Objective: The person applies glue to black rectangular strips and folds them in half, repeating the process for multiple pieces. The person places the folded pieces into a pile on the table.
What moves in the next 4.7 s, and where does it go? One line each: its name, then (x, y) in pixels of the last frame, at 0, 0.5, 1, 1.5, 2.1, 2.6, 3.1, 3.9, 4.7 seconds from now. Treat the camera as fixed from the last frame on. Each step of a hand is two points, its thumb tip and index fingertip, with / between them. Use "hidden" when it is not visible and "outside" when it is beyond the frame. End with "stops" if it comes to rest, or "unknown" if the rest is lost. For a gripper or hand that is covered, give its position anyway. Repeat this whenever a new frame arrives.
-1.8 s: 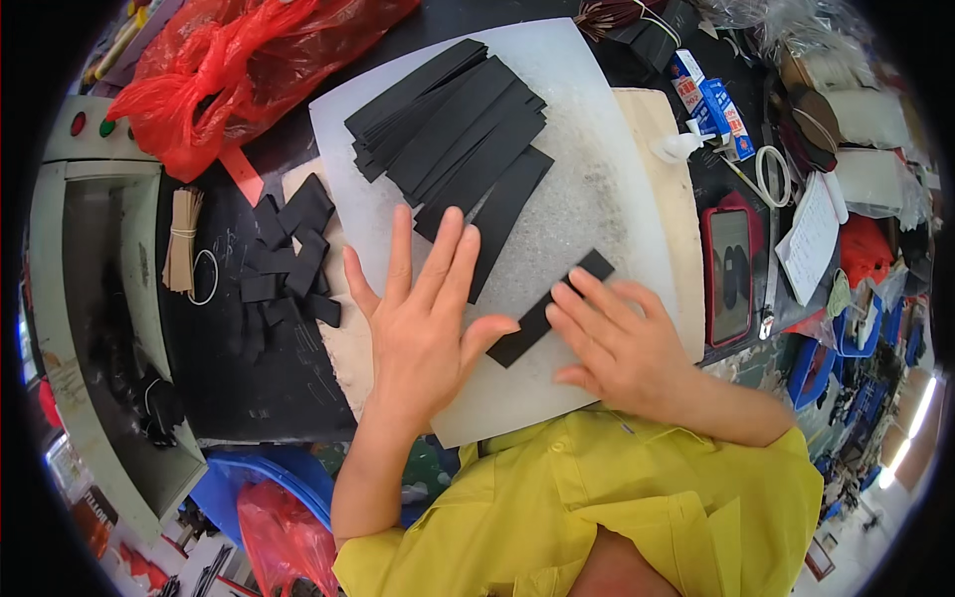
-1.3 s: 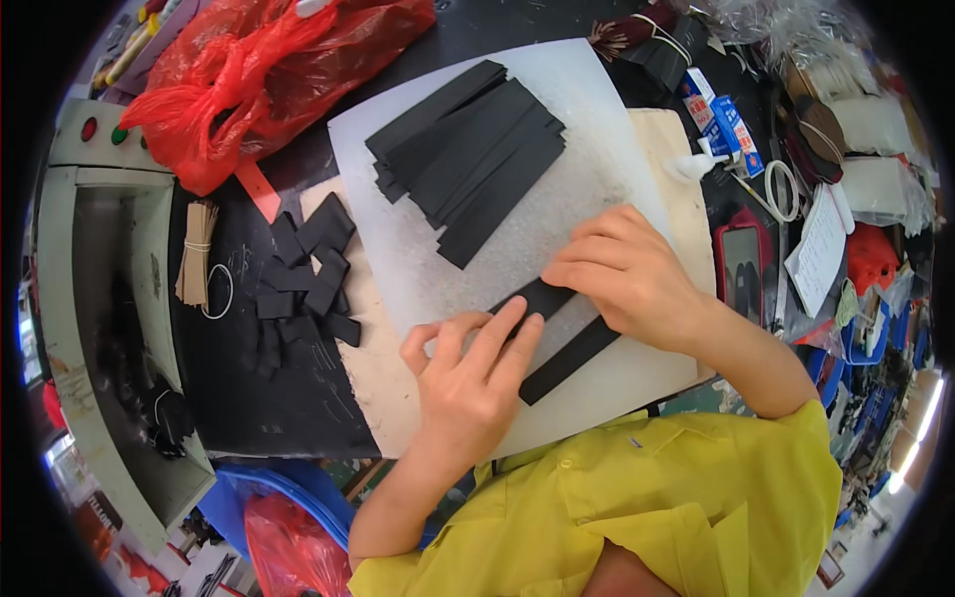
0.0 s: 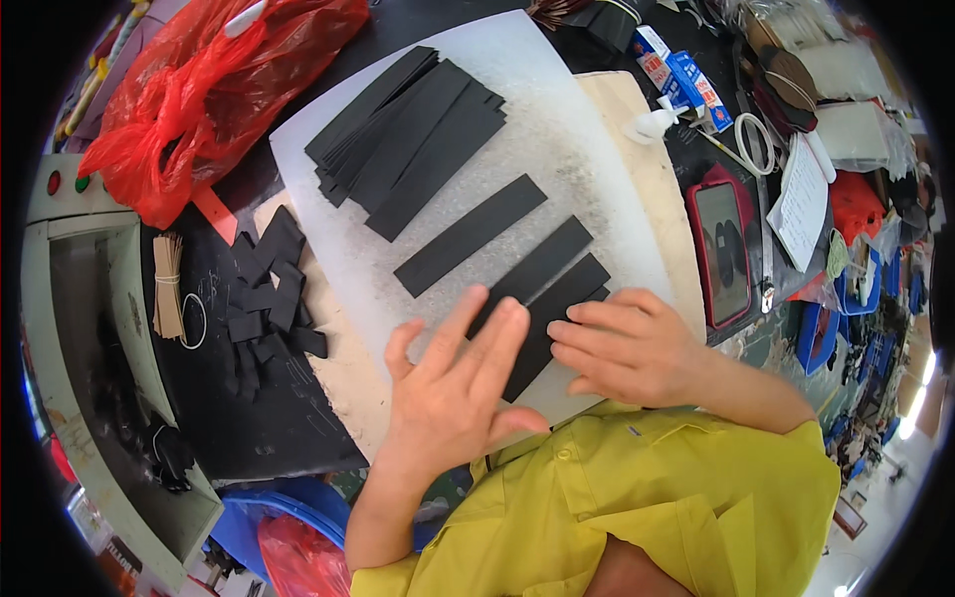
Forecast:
white glue bottle: (652, 124) (652, 124) (696, 124) (671, 357) (600, 370) (621, 332) (565, 305) (551, 230) (617, 141)
black rectangular strip: (552, 321) (568, 348) stops
black rectangular strip: (530, 272) (534, 295) stops
black rectangular strip: (470, 234) (511, 258) (496, 270) stops
left hand: (552, 414)/(510, 317) (542, 460)/(502, 311) (562, 451)/(503, 298) (564, 477)/(538, 419) (557, 430)/(543, 398) (558, 443)/(541, 408) (541, 398)/(514, 356) (525, 384)/(484, 333) (506, 343)/(452, 279)
right hand: (574, 385)/(566, 353) (603, 375)/(604, 332) (666, 135)/(666, 105) (665, 351)/(667, 321) (625, 381)/(600, 353) (659, 352)/(638, 310) (615, 335)/(584, 287) (602, 273)/(566, 225) (615, 169)/(604, 127)

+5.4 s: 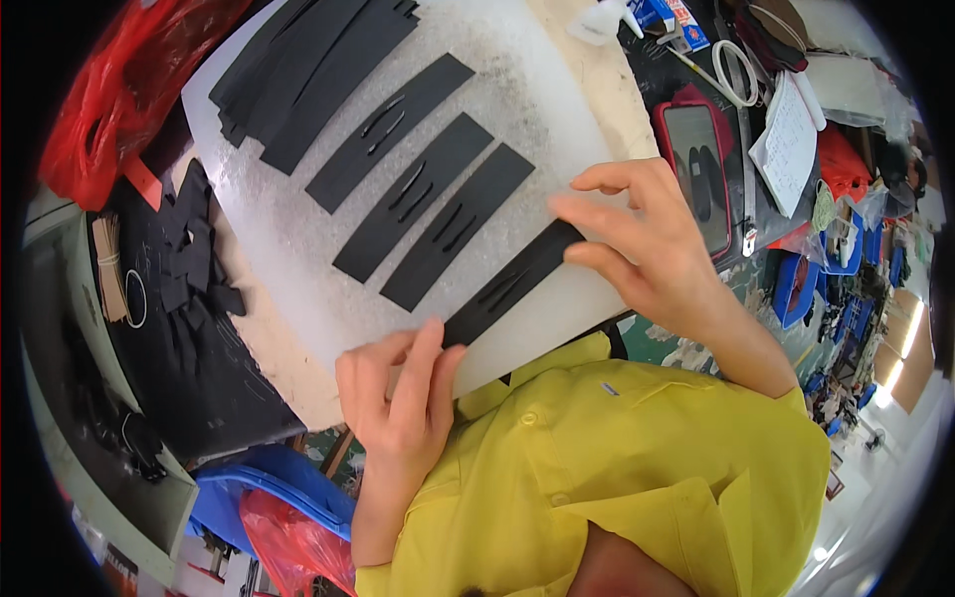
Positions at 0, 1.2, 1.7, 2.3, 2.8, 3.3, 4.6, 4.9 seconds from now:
black rectangular strip: (507, 285) (507, 301) (507, 298) (494, 312) stops
black rectangular strip: (457, 225) (457, 225) (457, 225) (457, 224) (466, 251) (478, 258) (481, 257) (466, 265)
left hand: (451, 351)/(435, 323) (477, 336)/(489, 305) (495, 344)/(486, 309) (416, 295)/(394, 268) (420, 298)/(405, 271) (461, 290)/(451, 273) (459, 311)/(460, 267) (378, 276)/(356, 239)
right hand: (584, 235)/(575, 203) (559, 315)/(520, 288) (560, 322)/(523, 286) (521, 196)/(509, 151) (537, 213)/(519, 191) (530, 268)/(501, 241) (531, 286)/(502, 250) (499, 163)/(468, 139)

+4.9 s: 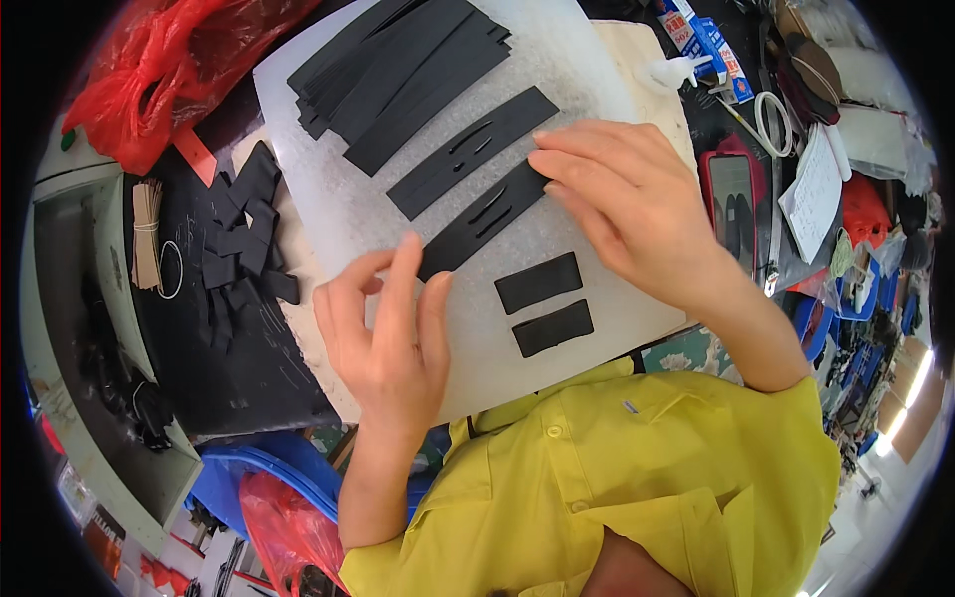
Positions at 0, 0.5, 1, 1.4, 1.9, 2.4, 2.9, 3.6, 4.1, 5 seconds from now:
black rectangular strip: (483, 218) (503, 231) (510, 232) (508, 232) (506, 232) (498, 227) stops
black rectangular strip: (472, 151) (472, 151) (472, 151) (472, 151) (472, 151) (472, 163) (479, 170) (475, 173) (474, 173) (379, 199)
left hand: (440, 285)/(429, 248) (466, 253)/(459, 241) (474, 276)/(488, 236) (473, 277)/(487, 237) (469, 287)/(491, 239) (413, 216)/(402, 199) (460, 224)/(460, 183) (448, 239)/(466, 179) (477, 251)/(469, 186) (220, 324)/(198, 316)
right hand: (567, 196)/(546, 171) (558, 222)/(544, 197) (573, 258)/(521, 216) (561, 269)/(519, 216) (557, 274)/(522, 228) (558, 137)/(530, 110) (556, 198)/(504, 153) (551, 209)/(491, 164) (553, 221)/(510, 163) (241, 271)/(225, 273)

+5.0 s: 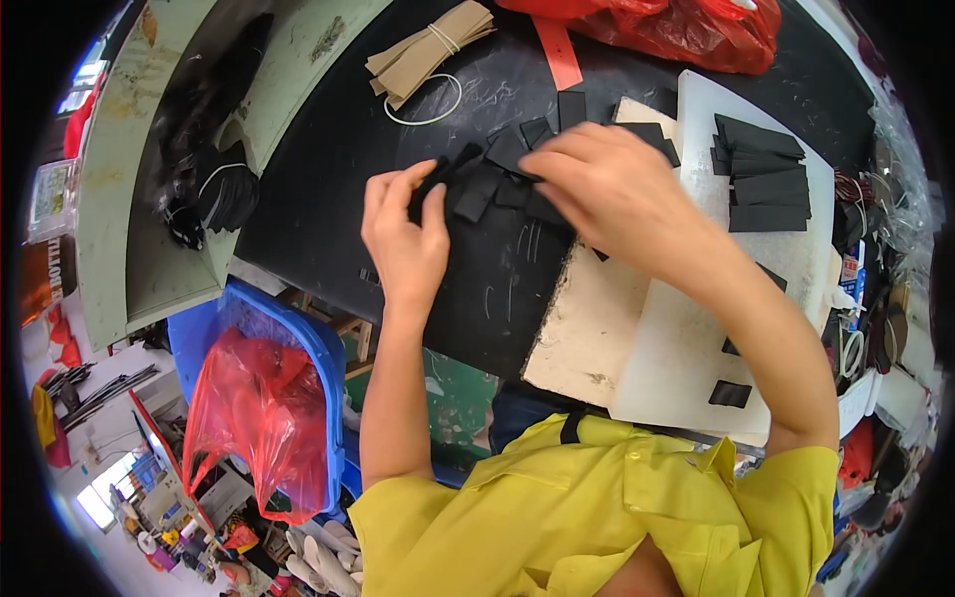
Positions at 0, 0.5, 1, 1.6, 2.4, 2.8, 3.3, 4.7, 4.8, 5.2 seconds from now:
bunch of folded black pieces: (436, 176) (449, 171) (395, 158) stops
bunch of folded black pieces: (515, 161) (515, 161) (515, 161) (529, 146) (419, 120) (409, 122) stops
bunch of folded black pieces: hidden (618, 196) (618, 196) (618, 196) (618, 196) (618, 196) (590, 188) (587, 183) (509, 196) (509, 196)
left hand: (435, 190)/(419, 161) (445, 194)/(437, 155) (331, 180)/(321, 162) (529, 157)/(524, 121) (423, 128)/(405, 99) (529, 228)/(534, 174) (457, 187)/(442, 154) (420, 163)/(392, 136) (417, 164)/(387, 133) (696, 348)/(714, 330)
right hand: (564, 185)/(547, 170) (574, 125)/(570, 106) (583, 125)/(579, 109) (558, 133)/(549, 117) (558, 91)/(539, 72) (601, 137)/(594, 115) (583, 176)/(586, 153) (600, 196)/(592, 162) (589, 164)/(585, 125) (767, 289)/(774, 273)

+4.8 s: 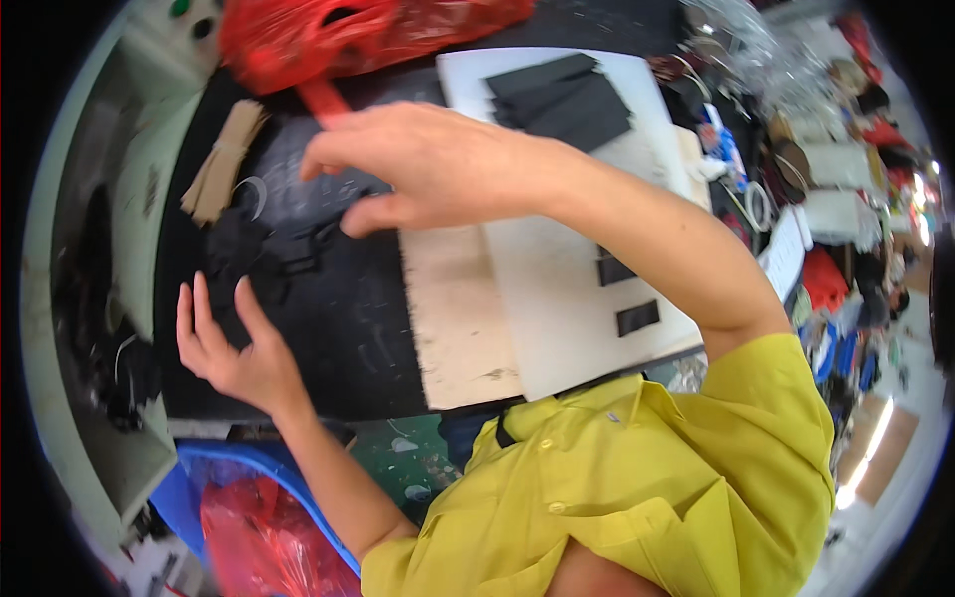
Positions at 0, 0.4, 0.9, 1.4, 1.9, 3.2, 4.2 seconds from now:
black rectangular strip: (637, 318) (637, 318) (640, 334) (428, 312) hidden hidden hidden
black rectangular strip: (611, 241) (611, 241) (620, 235) (425, 263) hidden hidden hidden
black rectangular strip: hidden (610, 201) (621, 233) (433, 257) hidden hidden hidden
black rectangular strip: hidden hidden hidden hidden hidden (599, 234) (611, 284)
left hand: (246, 282)/(209, 271) (572, 298)/(576, 274) (614, 346)/(624, 331) (409, 288)/(384, 250) (386, 262)/(381, 235) (549, 271)/(558, 214) (596, 288)/(584, 239)
right hand: (361, 206)/(343, 174) (617, 203)/(614, 185) (625, 240)/(622, 216) (489, 231)/(463, 198) (617, 197)/(610, 176) (621, 163)/(620, 153) (618, 264)/(604, 240)

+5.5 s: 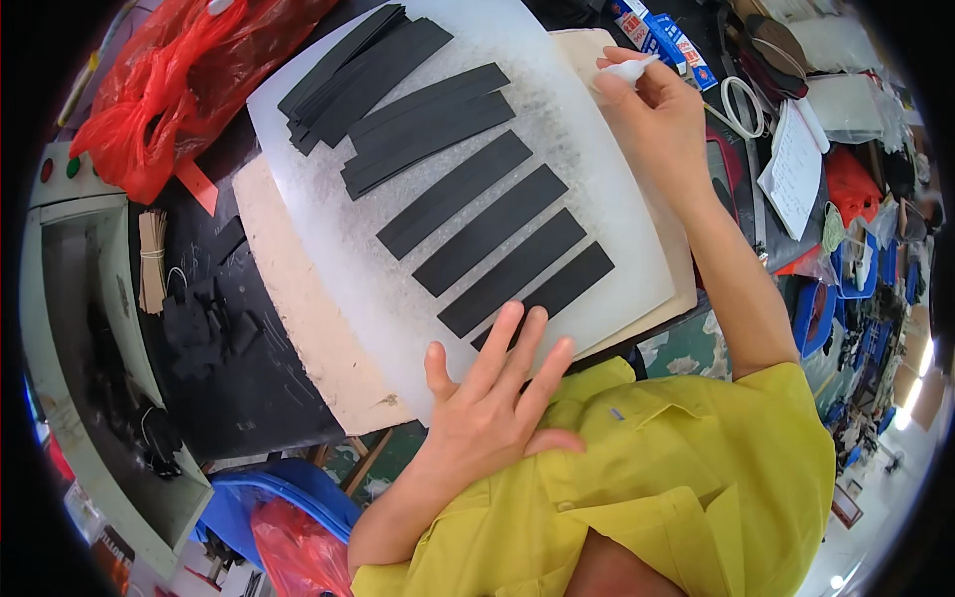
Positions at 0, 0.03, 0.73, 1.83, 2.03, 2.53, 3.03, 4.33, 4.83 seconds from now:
white glue bottle: (625, 73) (629, 74) (597, 329) (570, 318) (572, 312) (569, 293) (531, 275) (429, 150) (628, 52)
left hand: (585, 444)/(551, 338) (585, 449)/(549, 336) (549, 448)/(512, 376) (546, 403)/(514, 352) (544, 401)/(513, 354) (543, 434)/(507, 377) (530, 393)/(487, 331) (488, 323)/(425, 256) (434, 310)/(417, 281)
right hand: (594, 86)/(606, 55) (602, 82)/(609, 56) (626, 316)/(613, 286) (616, 339)/(590, 298) (626, 326)/(601, 286) (638, 297)/(610, 250) (601, 295)/(579, 253) (548, 210)/(515, 164) (620, 85)/(623, 55)

